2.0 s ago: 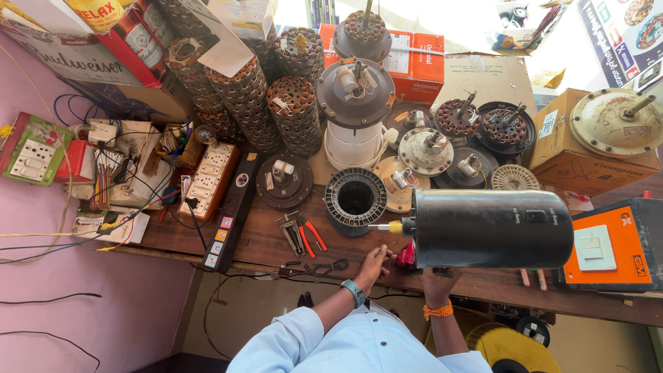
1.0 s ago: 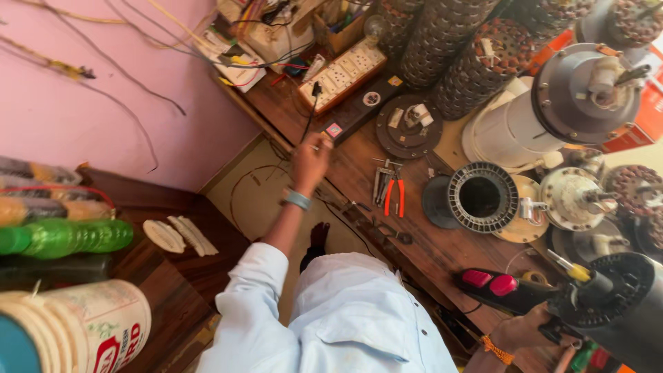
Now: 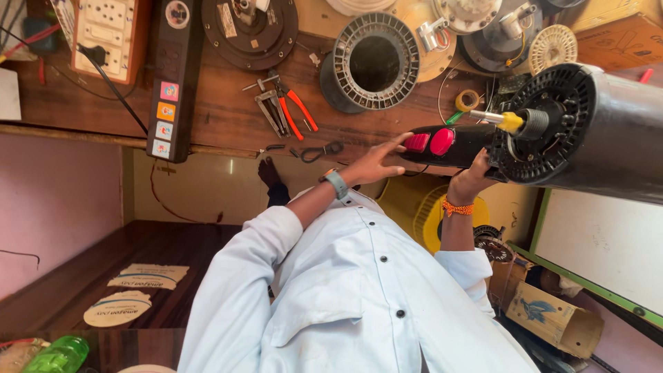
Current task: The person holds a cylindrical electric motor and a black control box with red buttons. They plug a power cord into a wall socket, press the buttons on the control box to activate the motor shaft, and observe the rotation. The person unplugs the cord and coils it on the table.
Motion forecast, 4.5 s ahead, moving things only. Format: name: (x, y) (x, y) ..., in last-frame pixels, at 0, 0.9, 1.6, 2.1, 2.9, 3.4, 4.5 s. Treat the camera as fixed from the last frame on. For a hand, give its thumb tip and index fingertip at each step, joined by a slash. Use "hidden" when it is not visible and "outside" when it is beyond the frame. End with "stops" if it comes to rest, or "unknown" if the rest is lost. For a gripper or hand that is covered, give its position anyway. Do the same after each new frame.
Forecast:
black cylindrical fan motor with red-button control stem: (570, 130) (563, 138) (548, 145) (545, 147) (544, 143) (543, 145) (540, 137)
left hand: (403, 171)/(411, 130) (397, 165)/(401, 141) (390, 158)/(399, 144) (386, 167)/(397, 143) (387, 161)/(397, 142) (385, 167)/(397, 142) (390, 156)/(397, 140)
right hand: (490, 144)/(507, 133) (487, 151)/(508, 145) (475, 157)/(493, 150) (474, 156)/(491, 149) (475, 151)/(489, 145) (472, 154)/(492, 148) (471, 150)/(483, 143)

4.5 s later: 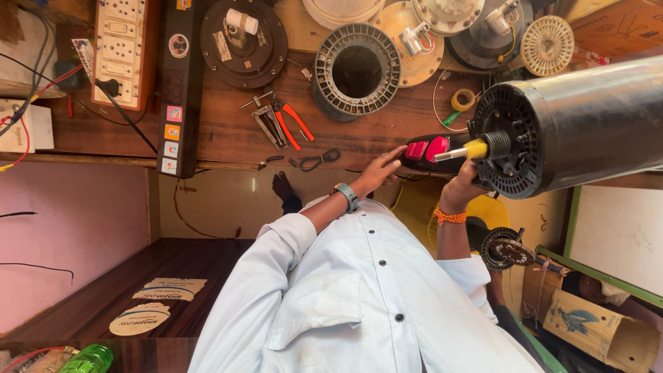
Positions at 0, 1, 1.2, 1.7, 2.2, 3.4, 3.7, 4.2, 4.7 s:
black cylindrical fan motor with red-button control stem: (554, 133) (554, 136) (553, 138) (558, 141) (555, 147) (522, 130) (521, 118) (574, 113) (579, 125)
black power cord with plug: (133, 124) (133, 124) (133, 124) (133, 124) (133, 124) (133, 124) (133, 124) (137, 118) (142, 111)
left hand: (400, 162)/(407, 146) (398, 168)/(405, 145) (398, 169)/(405, 145) (399, 173)/(404, 146) (395, 175)/(407, 146) (307, 135)/(309, 126) (129, 107)/(117, 98) (138, 67)/(136, 72) (129, 62)/(111, 57)
right hand: (481, 151)/(494, 143) (478, 151)/(499, 144) (474, 154)/(495, 147) (475, 155)/(492, 147) (480, 153)/(495, 147) (483, 131)/(498, 122) (480, 121)/(493, 111) (501, 129)/(517, 119) (486, 131)/(501, 118)

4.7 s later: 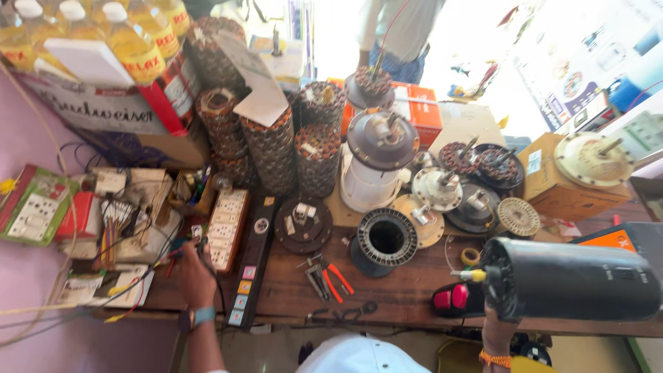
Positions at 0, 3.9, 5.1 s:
black cylindrical fan motor with red-button control stem: (565, 282) (414, 268) (414, 268)
black power cord with plug: (214, 280) (289, 262) (277, 279)
left hand: (206, 247)/(195, 244) (202, 288)/(213, 281) (225, 280)/(239, 276)
right hand: (489, 291)/(497, 278) (438, 344)/(445, 335) (449, 316)/(444, 314)

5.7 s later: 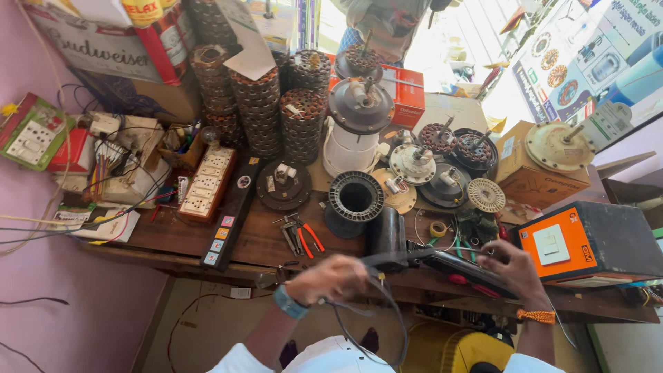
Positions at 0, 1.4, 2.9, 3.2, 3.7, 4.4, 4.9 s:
black cylindrical fan motor with red-button control stem: (387, 238) (387, 238) (387, 238) (387, 238) (387, 238) (375, 247) (354, 243)
black power cord with plug: (378, 285) (415, 272) (402, 255) (389, 243) (386, 257) (374, 237) (428, 242)
left hand: (350, 275)/(358, 279) (417, 241)/(413, 257) (398, 257)/(391, 261) (384, 222)/(382, 229) (388, 252)/(383, 256) (348, 210)/(360, 213) (441, 267)/(433, 261)
right hand: (475, 264)/(477, 254) (420, 261)/(420, 240) (443, 275)/(452, 235) (399, 243)/(397, 222) (394, 252)/(388, 242) (412, 267)/(407, 259) (436, 277)/(439, 270)

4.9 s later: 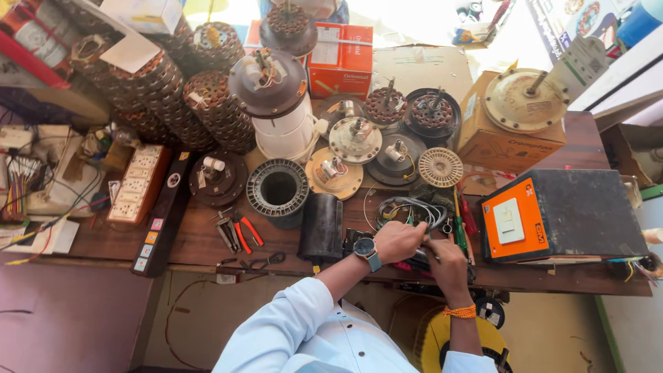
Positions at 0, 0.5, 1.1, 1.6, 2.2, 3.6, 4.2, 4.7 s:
black power cord with plug: (412, 214) (414, 232) (407, 228) (370, 254) (377, 255) (359, 254) (370, 258) (364, 256)
left hand: (426, 241)/(418, 235) (426, 211)/(416, 230) (404, 206)/(403, 198) (373, 246)/(363, 235) (369, 256)/(356, 226) (313, 273)/(307, 272) (321, 263)/(319, 269) (319, 261)/(323, 272)
right hand: (423, 250)/(426, 243) (406, 238)/(424, 208) (405, 222)/(403, 196) (376, 270)/(364, 227) (363, 254)/(352, 224) (362, 256)/(356, 245) (367, 258)/(362, 246) (366, 257)/(361, 247)

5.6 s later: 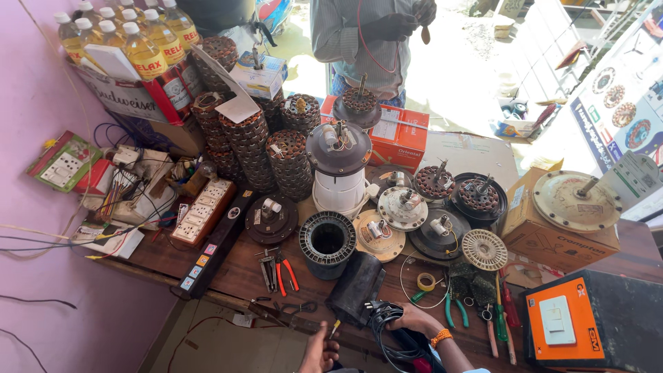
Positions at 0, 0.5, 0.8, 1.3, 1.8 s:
black cylindrical fan motor with red-button control stem: (357, 288) (358, 286) (357, 287) (360, 297) (386, 330)
black power cord with plug: (386, 325) (384, 323) (382, 323) (393, 343) outside
left hand: (329, 318)/(338, 328) (331, 320)/(339, 329) (341, 326)/(333, 323) (287, 334)/(311, 344) (308, 331)/(313, 339)
right hand: (388, 328)/(384, 315) (388, 327)/(384, 317) (386, 326)/(381, 311) (389, 342)/(387, 331) outside

